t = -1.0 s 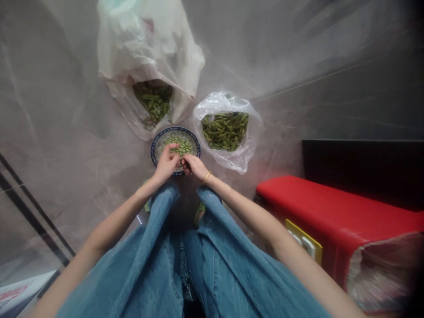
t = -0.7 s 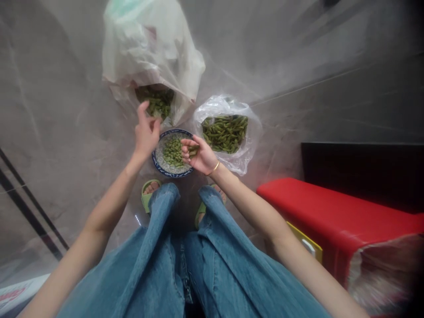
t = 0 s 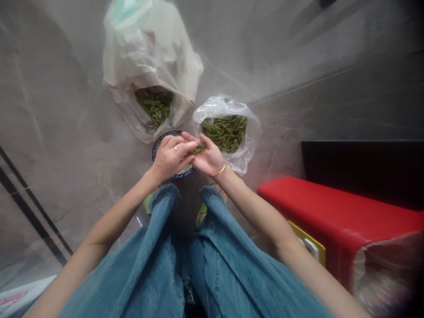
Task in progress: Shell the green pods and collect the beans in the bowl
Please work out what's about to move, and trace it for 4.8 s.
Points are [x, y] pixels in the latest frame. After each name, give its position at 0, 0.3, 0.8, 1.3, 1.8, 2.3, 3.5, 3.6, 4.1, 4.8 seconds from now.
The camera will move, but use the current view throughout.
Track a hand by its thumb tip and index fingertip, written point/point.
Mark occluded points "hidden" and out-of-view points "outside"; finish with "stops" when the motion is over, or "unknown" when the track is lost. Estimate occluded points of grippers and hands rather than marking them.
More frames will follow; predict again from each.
small bunch of green pods: [198, 149] [200, 150] [195, 161] [193, 163] [191, 165] [194, 160] [193, 155] [193, 157] [194, 158] hidden
green bean pod: hidden [193, 148] [189, 153] [186, 150] [185, 156] hidden hidden hidden hidden hidden
left hand: [195, 157]/[195, 145] [188, 151]/[190, 140] [187, 154]/[194, 146] [183, 152]/[179, 137] [185, 160]/[190, 149] [172, 143]/[174, 131] [186, 142]/[183, 125] [187, 143]/[181, 125] [183, 152]/[189, 138] [186, 154]/[192, 139]
right hand: [198, 133]/[184, 134] [201, 130]/[200, 148] [187, 145]/[193, 156] [187, 147]/[186, 158] [185, 153]/[190, 162] [191, 144]/[188, 159] [192, 136]/[186, 152] [190, 138]/[189, 154] [187, 143]/[190, 152] [186, 143]/[191, 156]

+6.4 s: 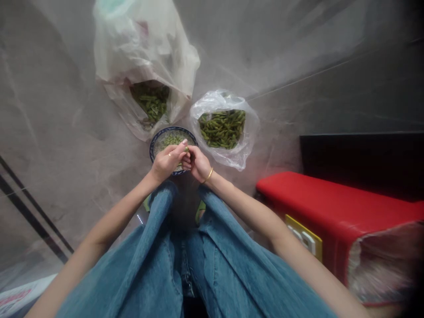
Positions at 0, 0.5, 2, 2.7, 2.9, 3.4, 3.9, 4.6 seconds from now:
green bean pod: hidden hidden [188, 144] [188, 149] [187, 150] [187, 153] [185, 147] hidden
left hand: [183, 155]/[187, 144] [182, 144]/[175, 134] [185, 150]/[188, 132] [183, 157]/[198, 145] [183, 157]/[196, 145] [185, 155]/[189, 141] [178, 145]/[183, 141] [173, 144]/[176, 138]
right hand: [185, 144]/[190, 157] [183, 142]/[184, 155] [188, 139]/[192, 153] [184, 149]/[192, 160] [184, 152]/[190, 160] [188, 147]/[194, 161] [189, 147]/[191, 154] [220, 121]/[216, 113]

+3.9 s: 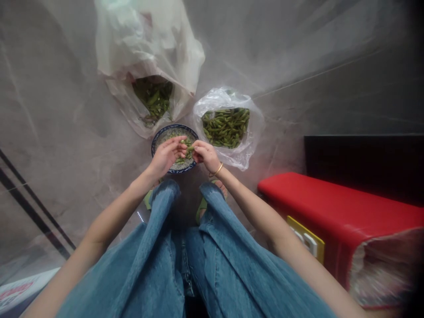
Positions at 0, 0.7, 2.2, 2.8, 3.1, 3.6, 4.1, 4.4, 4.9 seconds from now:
left hand: [181, 143]/[186, 139] [175, 142]/[179, 136] [204, 119]/[210, 107] [198, 122]/[215, 100] [204, 121]/[218, 104] [207, 121]/[217, 117] [203, 124]/[214, 121] [204, 127]/[215, 126] [203, 127]/[212, 127]
right hand: [192, 146]/[193, 153] [225, 119]/[221, 111] [208, 138]/[206, 119] [227, 129]/[227, 125] [248, 123]/[234, 122] [248, 121]/[229, 114] [236, 126]/[234, 121] stops

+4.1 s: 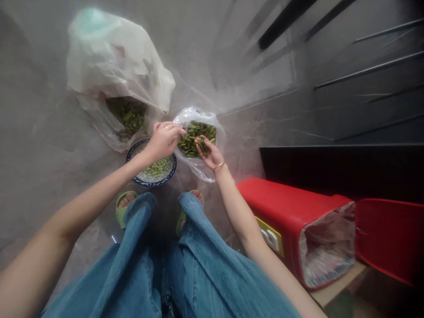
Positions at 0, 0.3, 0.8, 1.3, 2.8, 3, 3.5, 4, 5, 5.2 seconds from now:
handful of green pods: [204, 146] [205, 143] [202, 144] [207, 144] [176, 155] [175, 160] [176, 160] [172, 162] [168, 169] [167, 168]
left hand: [176, 138]/[185, 136] [177, 141]/[186, 140] [176, 141]/[184, 141] [176, 142]/[184, 143] [154, 149]/[160, 146] [155, 148]/[160, 146] [149, 147]/[153, 144] [151, 149]/[157, 148] [160, 165]/[166, 156] [160, 164]/[164, 154]
right hand: [205, 140]/[204, 136] [205, 138]/[203, 136] [205, 139]/[202, 137] [205, 137]/[204, 140] [173, 146]/[170, 148] [170, 151]/[170, 152] [166, 145]/[171, 156] [162, 149]/[165, 159] [157, 157]/[167, 168] [158, 155]/[168, 167]

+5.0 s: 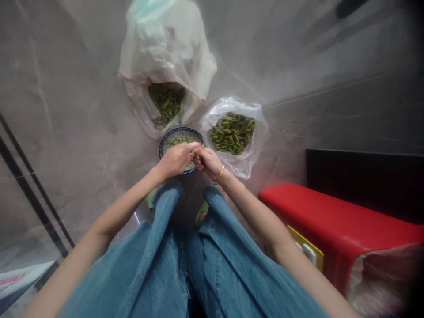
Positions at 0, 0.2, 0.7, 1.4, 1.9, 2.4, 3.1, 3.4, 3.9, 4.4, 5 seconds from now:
green bean pod: [199, 148] [198, 147] [190, 146] [193, 147] hidden hidden hidden hidden hidden hidden hidden
green bean pod: hidden hidden hidden hidden hidden [202, 145] [203, 142] [197, 147] [192, 144] [191, 145] [194, 147]
left hand: [193, 155]/[199, 146] [194, 154]/[198, 144] [189, 146]/[187, 136] [195, 149]/[194, 143] [180, 118]/[171, 100] [195, 142]/[193, 129] [199, 145]/[201, 137] [198, 142]/[197, 138] [189, 140]/[190, 135] [191, 141]/[193, 137] [192, 153]/[198, 141]
right hand: [193, 146]/[199, 159] [194, 144]/[200, 158] [189, 146]/[195, 156] [196, 146]/[196, 158] [201, 137]/[197, 157] [204, 135]/[202, 155] [204, 141]/[203, 151] [199, 148]/[198, 152] [197, 139]/[195, 150] [192, 151]/[192, 147] [193, 139]/[196, 153]

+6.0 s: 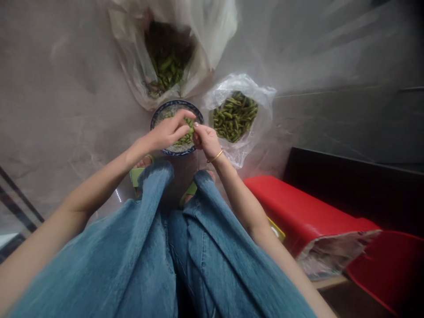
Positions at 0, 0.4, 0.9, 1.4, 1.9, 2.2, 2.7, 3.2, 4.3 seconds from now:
green bean pod: [192, 125] [193, 131] [193, 128] [194, 125] [196, 126] [187, 126] [184, 128] hidden hidden
left hand: [183, 131]/[189, 118] [192, 136]/[200, 120] [191, 132]/[199, 122] [192, 131]/[202, 117] [191, 136]/[203, 120] [184, 128]/[190, 114] [179, 126]/[186, 115] [173, 81]/[181, 65] [194, 127]/[205, 117]
right hand: [193, 118]/[198, 136] [194, 126]/[204, 139] [192, 120]/[200, 138] [196, 114]/[199, 138] [201, 119]/[194, 140] [189, 127]/[191, 139] [189, 125]/[189, 139] [200, 118]/[187, 124] [200, 113]/[204, 133]

